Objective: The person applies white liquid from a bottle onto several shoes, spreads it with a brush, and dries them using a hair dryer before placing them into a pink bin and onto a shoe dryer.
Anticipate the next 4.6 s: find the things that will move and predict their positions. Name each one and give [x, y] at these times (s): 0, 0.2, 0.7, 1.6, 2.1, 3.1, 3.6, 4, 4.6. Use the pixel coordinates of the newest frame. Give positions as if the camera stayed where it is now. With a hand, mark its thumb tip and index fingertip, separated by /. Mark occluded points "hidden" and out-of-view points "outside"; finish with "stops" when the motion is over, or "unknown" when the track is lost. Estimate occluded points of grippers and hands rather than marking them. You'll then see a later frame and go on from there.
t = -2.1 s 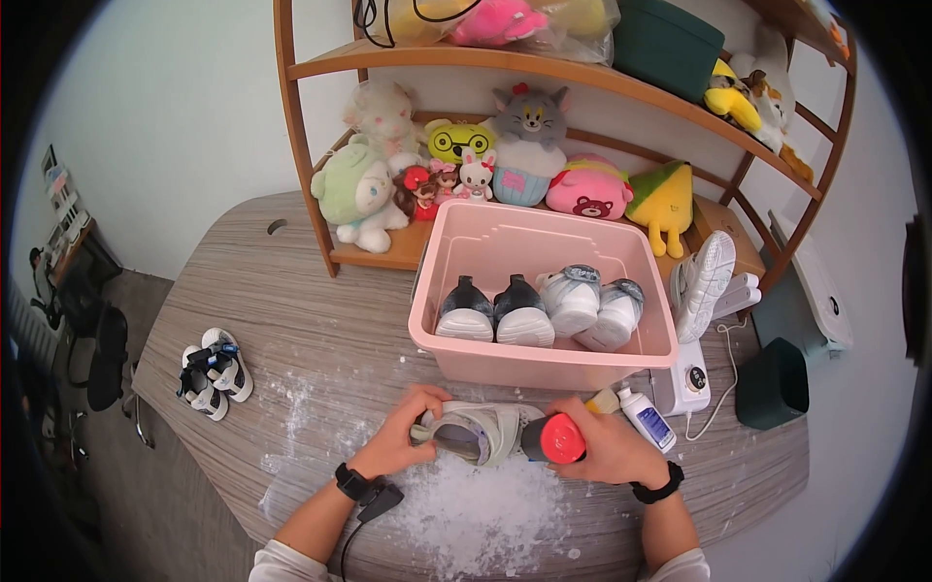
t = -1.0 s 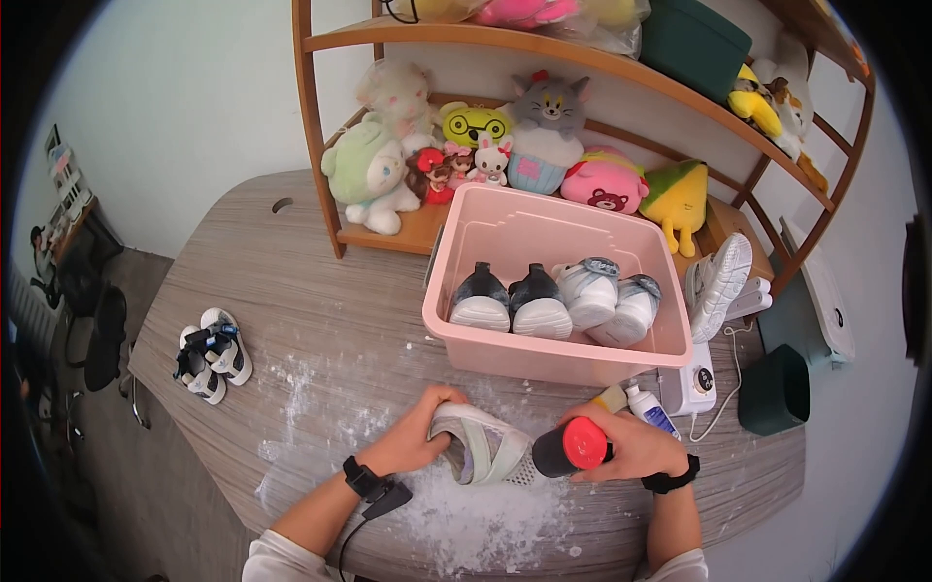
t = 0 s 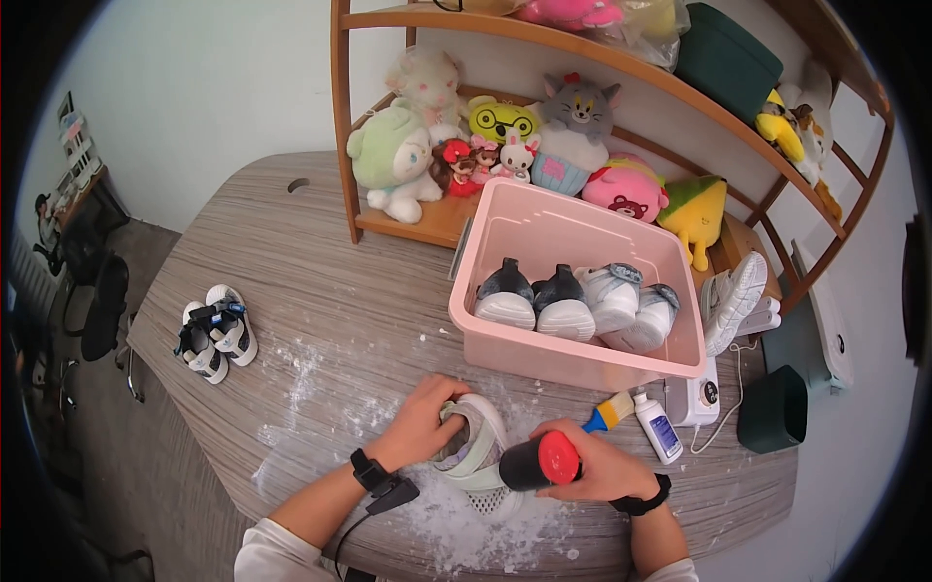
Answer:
white and pale green sandal: [473, 451] [474, 453] [469, 442] [443, 490] [436, 502] [438, 496] [479, 452] [503, 440] [513, 430]
black and red hair dryer: [542, 460] [537, 453] [531, 448] [526, 453] [517, 448] [517, 455] [615, 450] [635, 448] [629, 455]
left hand: [457, 417]/[467, 392] [457, 420]/[468, 395] [451, 421]/[473, 384] [462, 467]/[490, 440] [465, 476]/[481, 454] [462, 466]/[484, 448] [448, 427]/[467, 396] [467, 445]/[481, 384] [459, 431]/[466, 390]
right hand: [540, 503]/[531, 443] [529, 495]/[531, 429] [517, 483]/[539, 419] [514, 491]/[530, 425] [509, 482]/[526, 421] [512, 490]/[527, 435] [600, 484]/[630, 431] [635, 472]/[659, 432] [619, 482]/[653, 432]

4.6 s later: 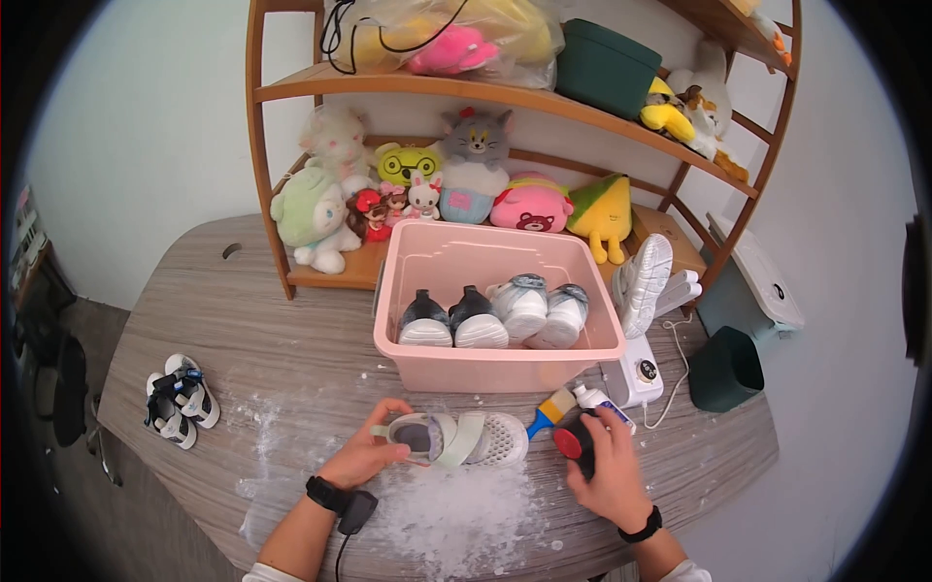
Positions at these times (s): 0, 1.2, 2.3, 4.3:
white and pale green sandal: [459, 439] [730, 302] [699, 267] [688, 290]
left hand: [410, 448]/[409, 412] [427, 448]/[429, 434] [428, 450]/[430, 444] [429, 449]/[432, 444]
right hand: [573, 467]/[589, 414] [765, 266]/[766, 268] [682, 225]/[707, 218] [690, 257]/[714, 245]

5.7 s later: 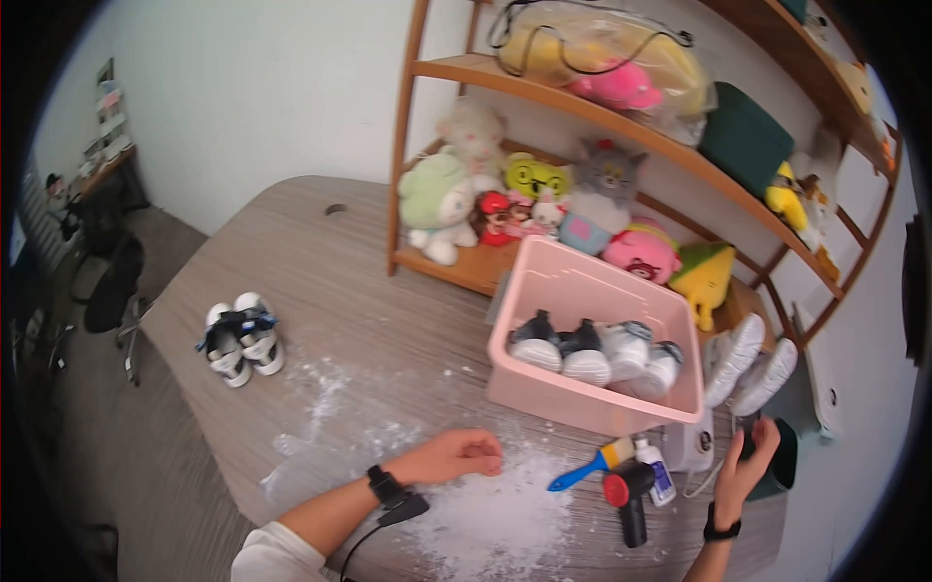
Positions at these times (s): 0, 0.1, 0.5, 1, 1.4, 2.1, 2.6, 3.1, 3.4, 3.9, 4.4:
black and white sandal: [259, 333] [259, 333] [259, 333] [259, 333] [262, 328] [378, 393] [490, 466] [524, 466] [522, 466] stops
left hand: [494, 464]/[498, 460] [495, 463]/[500, 460] [496, 464]/[501, 459] [449, 416]/[450, 410] [285, 352]/[274, 333] [394, 439]/[382, 433] [486, 513]/[462, 509] [517, 458]/[517, 457] [510, 451]/[515, 436] [510, 461]/[521, 443] [507, 465]/[519, 447]
right hand: [739, 437]/[761, 418] [693, 469]/[715, 445] [527, 514]/[547, 474] [521, 512]/[540, 472] [522, 512]/[541, 472] [522, 511]/[541, 473] [528, 506]/[548, 472] [540, 501]/[546, 480] [545, 493]/[543, 476] [538, 476]/[539, 463] [558, 466]/[559, 459]

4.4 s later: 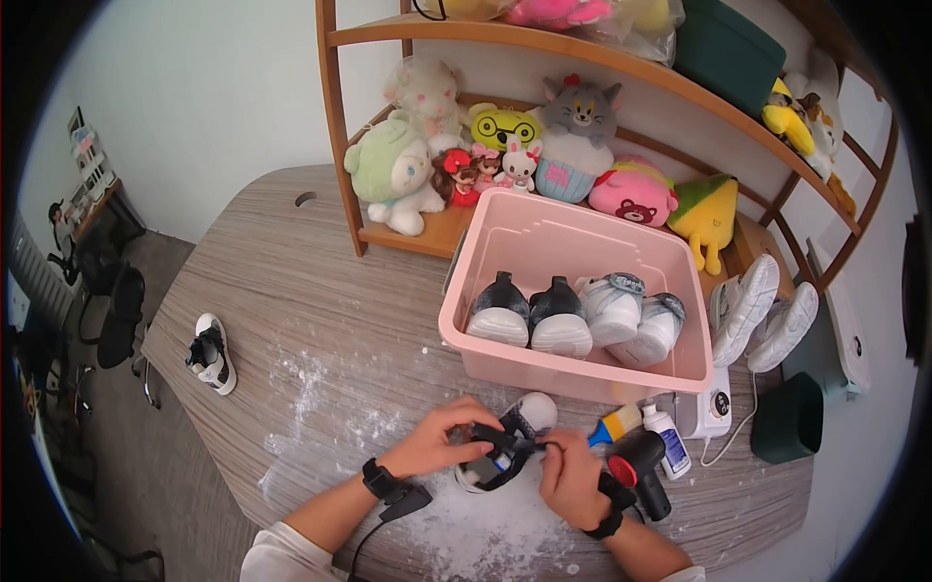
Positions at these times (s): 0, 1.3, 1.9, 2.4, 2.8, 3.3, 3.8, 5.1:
black and white sandal: [507, 442] [506, 446] [507, 444] [529, 440] [512, 418] [508, 408] [513, 419] [527, 420]
blue-handled brush: [603, 432] [603, 432] [603, 432] [603, 432] [603, 432] [603, 432] [588, 440] [531, 490]
left hand: [488, 449]/[500, 429] [488, 461]/[517, 436] [481, 431]/[493, 414] [491, 501]/[516, 416] [477, 449]/[481, 377] [477, 421]/[478, 381] [475, 418]/[478, 377] [483, 441]/[491, 395]
right hand: [547, 447]/[548, 440] [532, 449]/[540, 432] [558, 431]/[551, 437] [576, 413]/[557, 421] [558, 429]/[546, 429] [579, 465]/[584, 439] [592, 443]/[589, 433] [519, 522]/[529, 506]

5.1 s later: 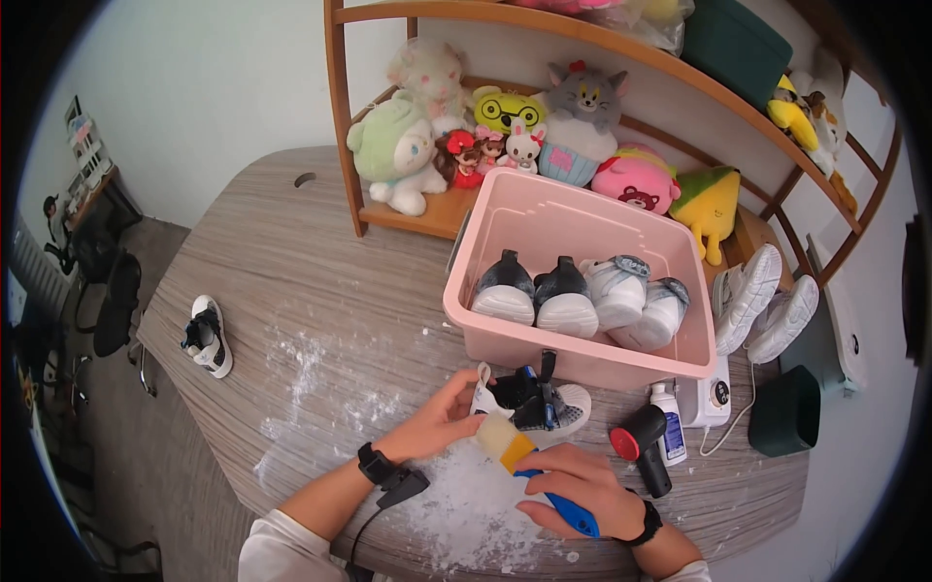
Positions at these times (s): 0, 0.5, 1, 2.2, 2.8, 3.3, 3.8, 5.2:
blue-handled brush: [534, 474] [553, 461] [548, 471] [530, 488] [586, 452] [612, 463] [598, 441] [629, 411]
left hand: [485, 425]/[493, 377] [490, 420]/[494, 381] [491, 425]/[496, 381] [487, 454]/[502, 394] [494, 444]/[501, 390] [494, 442]/[499, 389] [494, 450]/[503, 398] [491, 436]/[497, 385]
right hand: [523, 507]/[534, 490] [548, 475]/[555, 472] [530, 476]/[539, 471] [506, 489]/[520, 484] [562, 434]/[569, 442] [581, 446]/[575, 451] [570, 423]/[578, 431] [590, 401]/[599, 416]

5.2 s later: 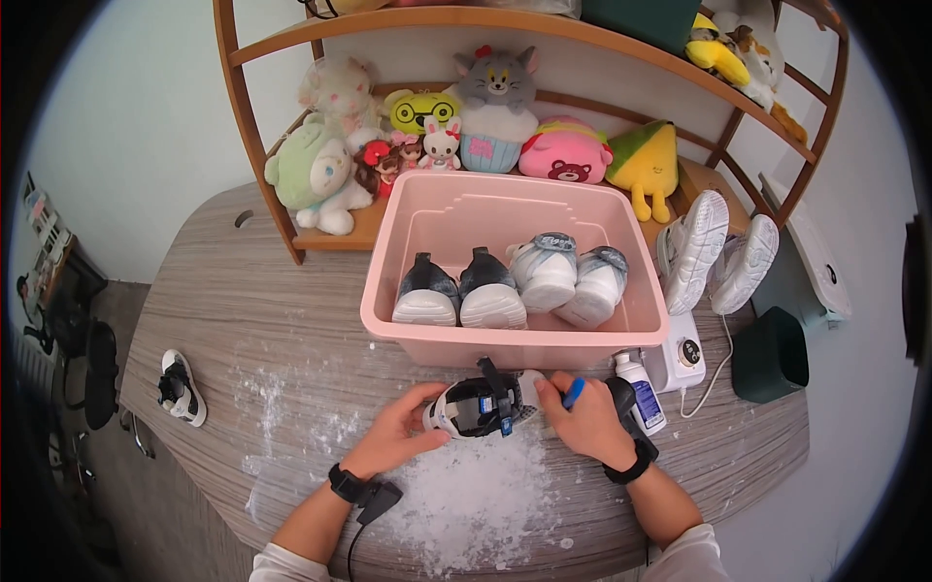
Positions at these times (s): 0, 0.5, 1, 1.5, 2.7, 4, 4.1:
black and white sandal: [484, 404] [487, 411] [482, 428] [482, 435] [476, 452] [494, 440] [495, 439]
blue-handled brush: [565, 397] [589, 389] [580, 417] [581, 423] [544, 457] [591, 418] [592, 415]
left hand: [448, 438]/[446, 386] [451, 454]/[461, 399] [423, 439]/[456, 415] [431, 446]/[463, 405] [451, 456]/[479, 428] [443, 456]/[477, 416] [444, 456]/[477, 414]
right hand: [541, 387]/[555, 401] [573, 359]/[570, 392] [554, 393]/[550, 412] [551, 401]/[549, 424] [518, 452]/[518, 452] [553, 409]/[562, 423] [557, 398]/[566, 417]

